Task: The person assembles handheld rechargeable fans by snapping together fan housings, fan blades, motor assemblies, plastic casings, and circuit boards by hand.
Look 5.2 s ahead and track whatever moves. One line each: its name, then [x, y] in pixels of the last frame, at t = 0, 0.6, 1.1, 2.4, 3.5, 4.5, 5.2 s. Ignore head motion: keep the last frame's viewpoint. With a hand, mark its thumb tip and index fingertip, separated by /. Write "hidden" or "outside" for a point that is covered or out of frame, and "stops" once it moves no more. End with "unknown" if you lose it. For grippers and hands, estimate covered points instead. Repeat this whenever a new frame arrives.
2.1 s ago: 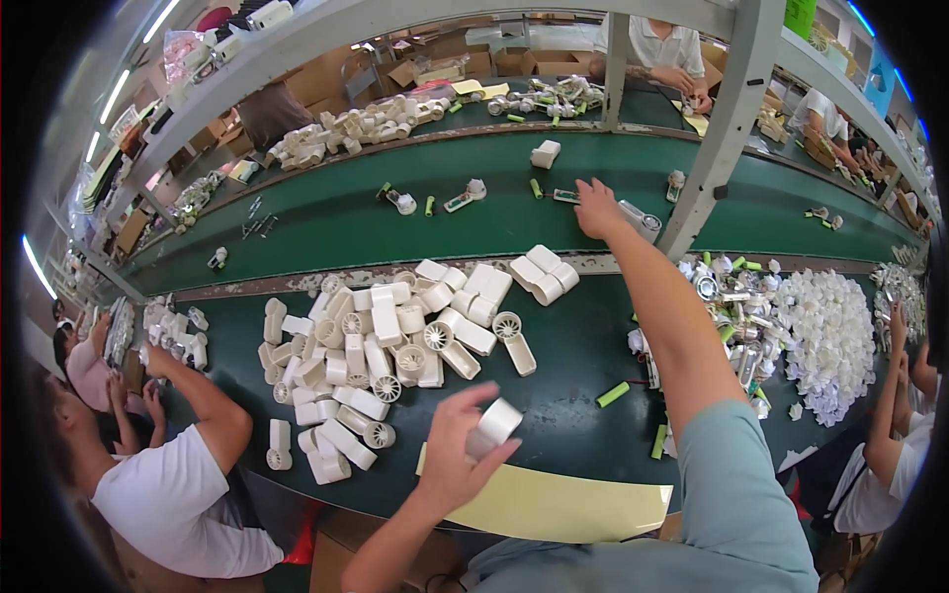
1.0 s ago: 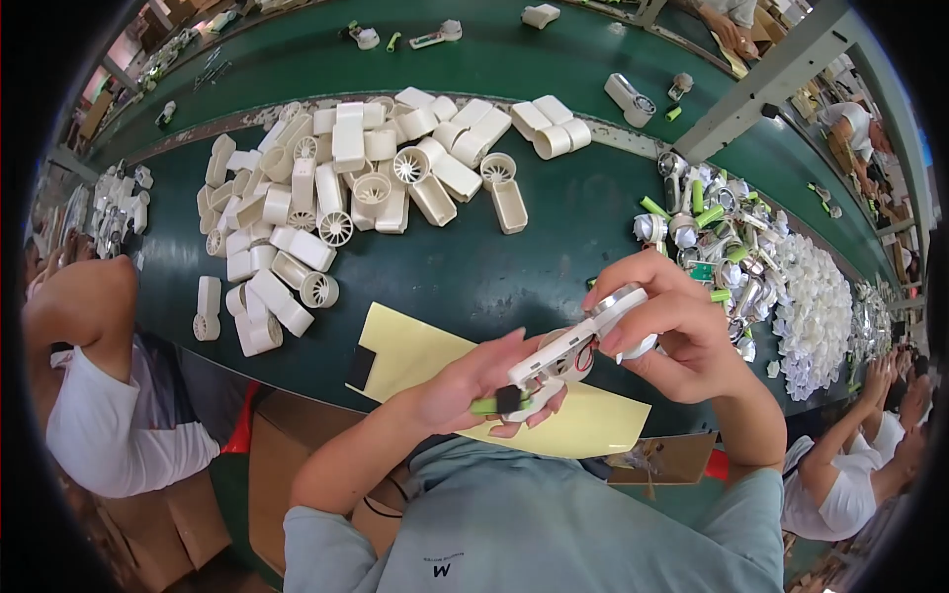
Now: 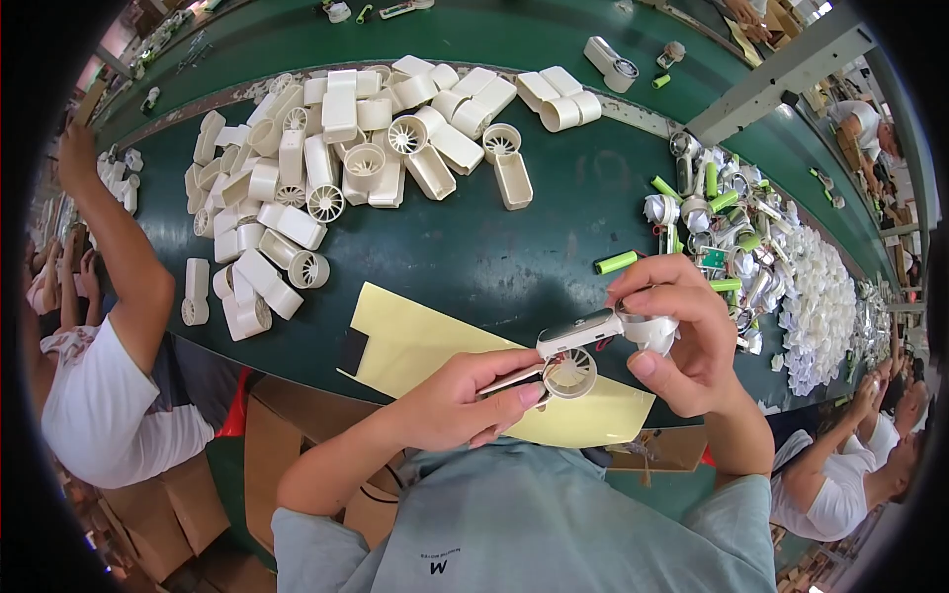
white fan housing: [543, 380] [541, 386] [545, 398] [529, 393] [533, 399] [569, 370] [554, 328]
fan motor assembly with circuit board and battery: [608, 329] [579, 339] [552, 359] [533, 363] [522, 384] [623, 376] [610, 321]
left hand: [536, 391]/[560, 356] [536, 385]/[552, 392] [515, 380]/[564, 361] [499, 349]/[553, 363] [489, 312]/[571, 357] [574, 400]/[565, 348] [541, 361]/[544, 318]
right hand: [631, 360]/[630, 302] [603, 363]/[590, 293] [592, 376]/[571, 347] [570, 381]/[550, 356] [588, 401]/[556, 381] [615, 320]/[578, 328] [590, 316]/[566, 279]

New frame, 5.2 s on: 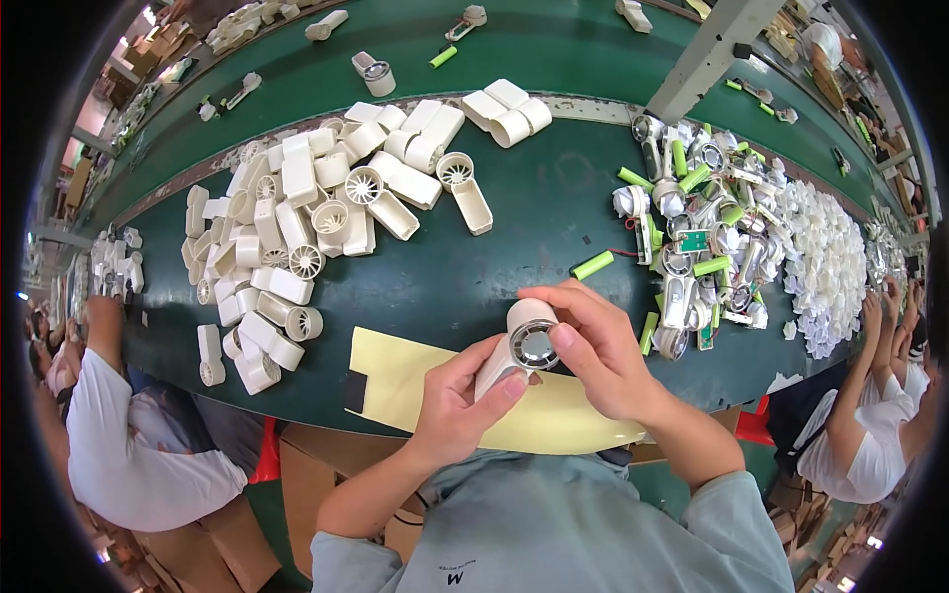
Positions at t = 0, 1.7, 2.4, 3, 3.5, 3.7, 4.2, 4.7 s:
white fan housing: [509, 353] [552, 392] [590, 9] outside stops
fan motor assembly with circuit board and battery: [525, 353] [537, 364] [495, 73] outside stops
white fan housing: [464, 193] [464, 193] [464, 193] [464, 193] [506, 238] [527, 260] [431, 334] [395, 335]
fan motor assembly with circuit board and battery: [466, 22] [466, 22] [466, 22] [466, 22] [376, 28] [550, 26] [623, 333] [565, 389]
yellow backing sheet with black pads: [497, 403] [497, 403] [491, 341] [477, 341] stops
left hand: [521, 379]/[524, 336] [553, 403]/[547, 354] [485, 393]/[483, 326] [403, 267]/[400, 209] [494, 242]/[501, 213] [531, 279]/[523, 246] [426, 340]/[433, 289] [353, 305]/[381, 249]
right hand: [557, 331]/[531, 297] [597, 344]/[569, 345] [578, 62]/[595, 29] [416, 38]/[392, 16] [423, 33]/[418, 9] [583, 42]/outside [666, 337]/[660, 267] [639, 371]/[595, 335]

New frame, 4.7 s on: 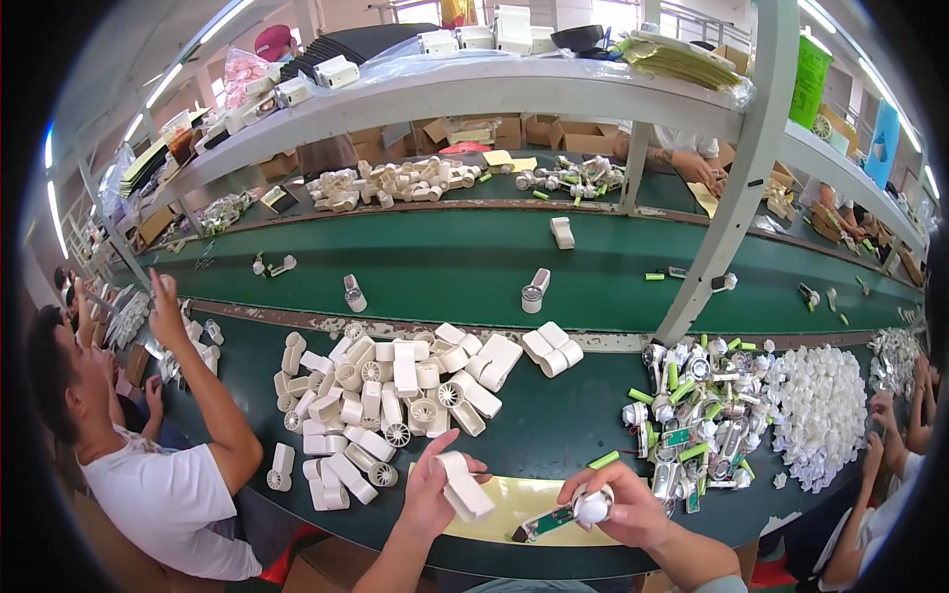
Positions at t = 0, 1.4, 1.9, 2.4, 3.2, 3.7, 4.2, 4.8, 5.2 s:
white fan housing: [463, 486] [538, 528] [533, 528] [531, 525] [526, 520] [520, 521] [535, 497] [551, 513] [550, 506]
fan motor assembly with circuit board and battery: [569, 514] [560, 489] [543, 505] [533, 504] [544, 509] [542, 511] [540, 520] [570, 527] [563, 519]
left hand: [439, 463]/[458, 431] [542, 538]/[559, 524] [525, 541]/[549, 525] [544, 539]/[538, 524] [545, 532]/[541, 506] [542, 531]/[534, 504] [553, 532]/[544, 510] [571, 543]/[553, 505] [564, 536]/[553, 504]
right hand: [616, 507]/[589, 488] [599, 472]/[564, 467] [579, 513]/[560, 493] [568, 515]/[549, 498] [570, 517]/[552, 495] [571, 520]/[553, 497] [558, 486]/[547, 483] [581, 483]/[560, 498] [573, 470]/[562, 489]

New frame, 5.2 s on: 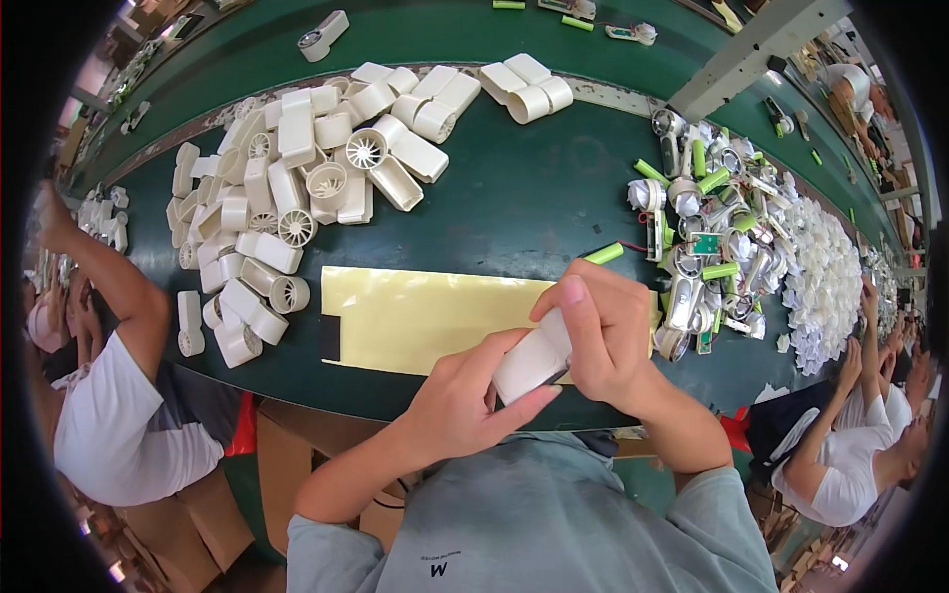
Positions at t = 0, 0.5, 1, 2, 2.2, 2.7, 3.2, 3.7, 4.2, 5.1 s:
white fan housing: [534, 357] [532, 378] [551, 372] [512, 310] [596, 84] [582, 15] stops
fan motor assembly with circuit board and battery: [559, 371] [545, 355] [567, 352] hidden hidden hidden [383, 10] stops
white fan housing: [513, 92] [513, 92] [513, 92] [513, 92] [513, 92] [513, 92] [493, 103] [551, 230] [525, 332] [513, 372]
fan motor assembly with circuit board and battery: [632, 33] [632, 33] [632, 33] [632, 33] [632, 33] [632, 33] outside [696, 251] [609, 267] [544, 340]
left hand: [549, 390]/[531, 335] [506, 351]/[552, 381] [511, 363]/[560, 381] [517, 355]/[496, 294] [449, 334]/[432, 277] [437, 252]/[423, 192] [532, 159]/[535, 101] [542, 230]/[549, 221] [467, 294]/[545, 321] [524, 370]/[542, 367]
right hand: [569, 285]/[547, 314] [591, 303]/[546, 314] [606, 324]/[554, 310] [532, 309]/[526, 276] [609, 82]/[617, 79] [560, 10]/outside [600, 2]/outside [720, 309]/[724, 252] [654, 309]/[640, 281] [580, 380]/[565, 322]

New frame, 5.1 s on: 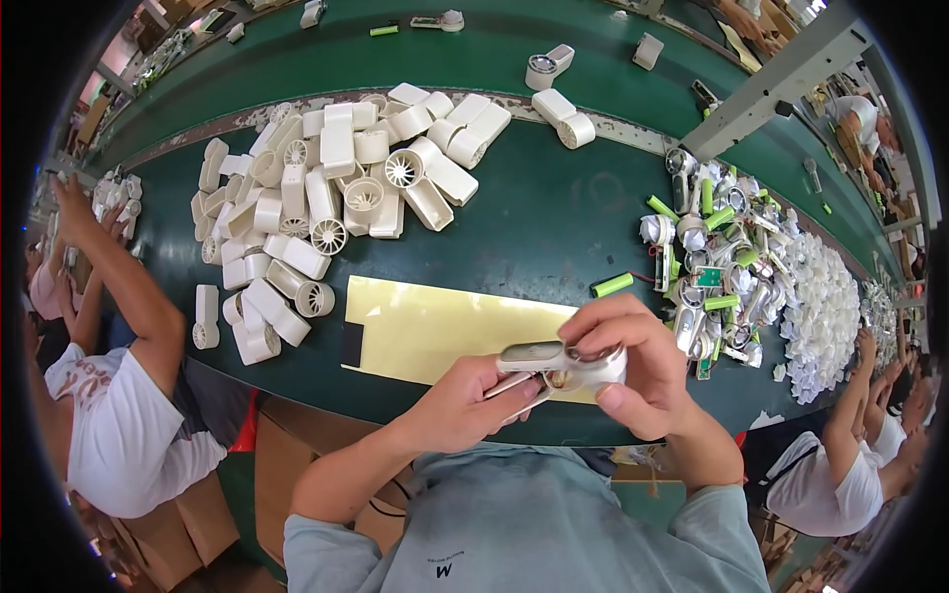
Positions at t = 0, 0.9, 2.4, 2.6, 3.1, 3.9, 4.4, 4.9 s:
white fan housing: [531, 387] [523, 383] [566, 379] [582, 381] [572, 369] [584, 374] [573, 369] [571, 377]
fan motor assembly with circuit board and battery: [564, 359] [527, 363] [567, 404] [570, 398] [578, 383] [590, 356] [595, 370] [575, 360]
left hand: [540, 386]/[556, 386] [528, 399]/[530, 364] [596, 394]/[569, 339] [607, 400]/[581, 345] [573, 397]/[559, 353] [549, 345]/[580, 394] [565, 391]/[567, 371] [541, 365]/[567, 388]
right hand: [595, 395]/[586, 342] [566, 385]/[554, 348] [617, 317]/[586, 330] [633, 317]/[596, 339] [626, 311]/[581, 330] [655, 349]/[611, 326] [658, 335]/[603, 319] [624, 336]/[577, 327]

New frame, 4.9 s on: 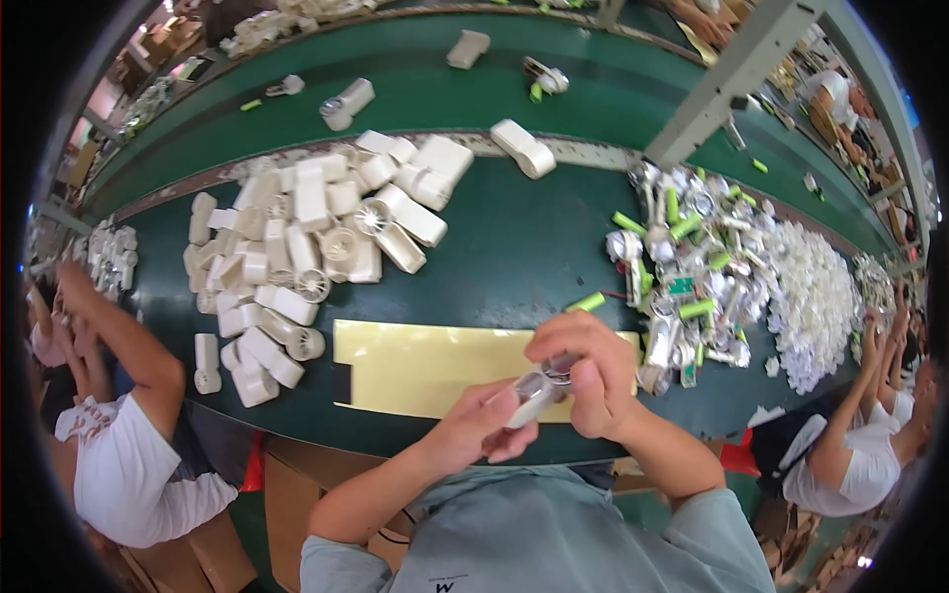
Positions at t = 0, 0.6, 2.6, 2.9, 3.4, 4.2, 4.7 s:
white fan housing: [537, 400] [509, 238] [523, 103] stops
fan motor assembly with circuit board and battery: [541, 384] [497, 232] [521, 95] stops
white fan housing: [522, 148] [522, 148] [508, 383] [500, 372] [513, 393] [506, 393] [505, 391]
fan motor assembly with circuit board and battery: [544, 76] [544, 76] [552, 358] [569, 420] [584, 356] [601, 375] [606, 365]
left hand: [515, 391]/[547, 409] [511, 271]/[554, 283] [472, 345]/[526, 333] [475, 354]/[510, 322] [498, 379]/[542, 341] [521, 424]/[502, 343] [510, 435]/[506, 350]
right hand: [584, 358]/[543, 353] [532, 187]/[536, 199] [598, 377]/[577, 318] [615, 449]/[593, 367] [616, 386]/[615, 320] [629, 404]/[631, 339] [634, 389]/[635, 327]

